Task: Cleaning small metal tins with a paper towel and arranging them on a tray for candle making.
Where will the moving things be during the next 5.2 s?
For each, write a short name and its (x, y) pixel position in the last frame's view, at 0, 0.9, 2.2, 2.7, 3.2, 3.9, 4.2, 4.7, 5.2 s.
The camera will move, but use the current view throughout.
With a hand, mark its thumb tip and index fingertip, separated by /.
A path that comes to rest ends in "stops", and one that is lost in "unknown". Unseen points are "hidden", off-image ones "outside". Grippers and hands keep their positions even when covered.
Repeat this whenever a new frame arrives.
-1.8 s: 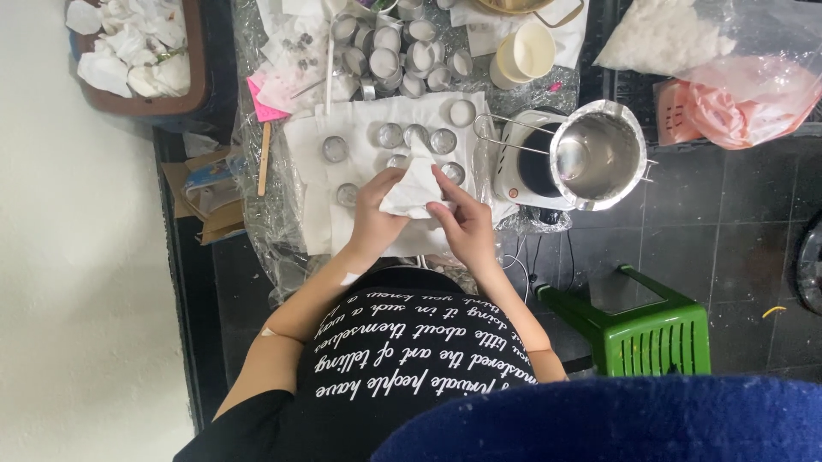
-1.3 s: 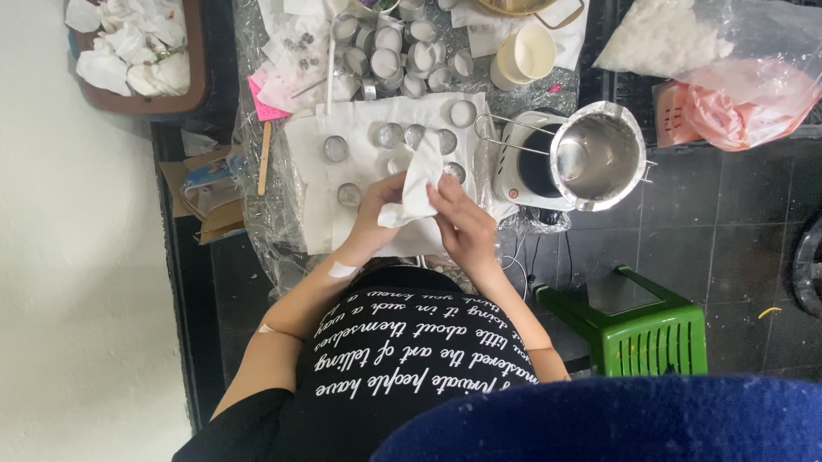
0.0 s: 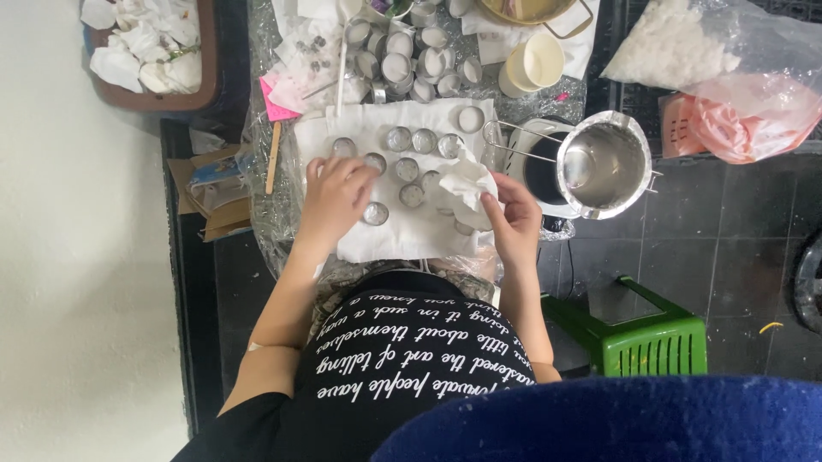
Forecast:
white paper towel: (465, 184) (427, 192) (453, 214) (416, 212) (406, 203) (418, 204) (463, 183) (478, 194) (469, 198)
small round metal tin: (375, 213) (404, 198) (404, 196) hidden hidden (403, 216) (390, 213) (382, 208) (382, 208)
small round metal tin: (343, 149) (343, 149) (343, 149) (343, 149) (343, 149) (343, 149) (343, 149) (343, 149) (404, 172)
left hand: (370, 179)/(373, 171) (409, 216)/(409, 191) (400, 197)/(409, 183) (421, 226)/(428, 206) (425, 220)/(419, 188) (401, 219)/(404, 210) (394, 217)/(393, 209) (367, 179)/(368, 160) (407, 194)/(401, 160)
right hand: (484, 197)/(490, 175) (438, 214)/(437, 192) (506, 228)/(493, 212) (431, 227)/(423, 220) (422, 225)/(414, 206) (432, 217)/(429, 207) (480, 198)/(484, 189) (516, 186)/(514, 175) (495, 192)/(507, 185)

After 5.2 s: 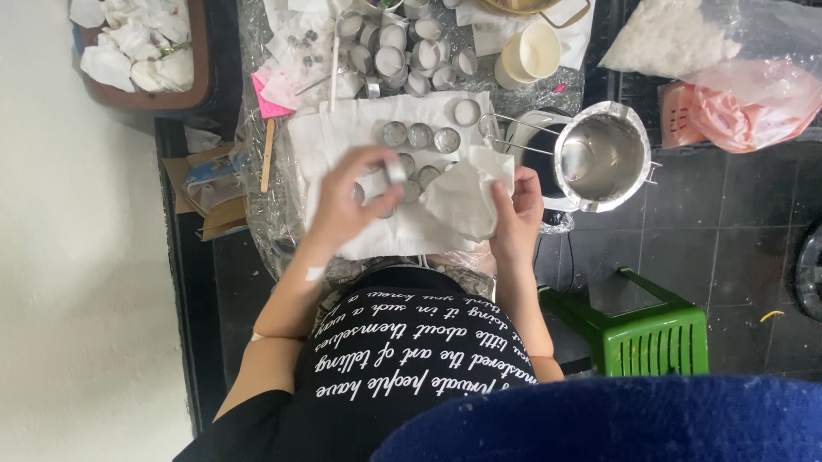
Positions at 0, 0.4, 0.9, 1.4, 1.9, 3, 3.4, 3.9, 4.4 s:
white paper towel: (466, 193) (426, 186) (432, 182) (426, 202) (426, 207) (427, 204) (473, 202) (534, 195) (450, 203)
small round metal tin: (399, 168) hidden hidden hidden hidden (408, 198) (339, 155) (327, 140) (327, 140)
small round metal tin: (355, 194) (355, 194) (355, 194) (355, 194) (355, 194) (355, 194) (355, 194) (343, 193) (421, 196)
left hand: (403, 190)/(396, 155) (430, 214)/(433, 183) (422, 207)/(426, 191) (425, 215)/(432, 199) (425, 218)/(430, 197) (406, 195)/(410, 192) (348, 155)/(344, 154) (359, 203)/(343, 172) (420, 217)/(421, 182)
right hand: (492, 186)/(504, 178) (448, 235)/(435, 225) (444, 212)/(443, 194) (430, 222)/(436, 191) (441, 217)/(439, 207) (443, 219)/(436, 194) (481, 198)/(489, 187) (554, 190)/(560, 175) (462, 202)/(462, 179)

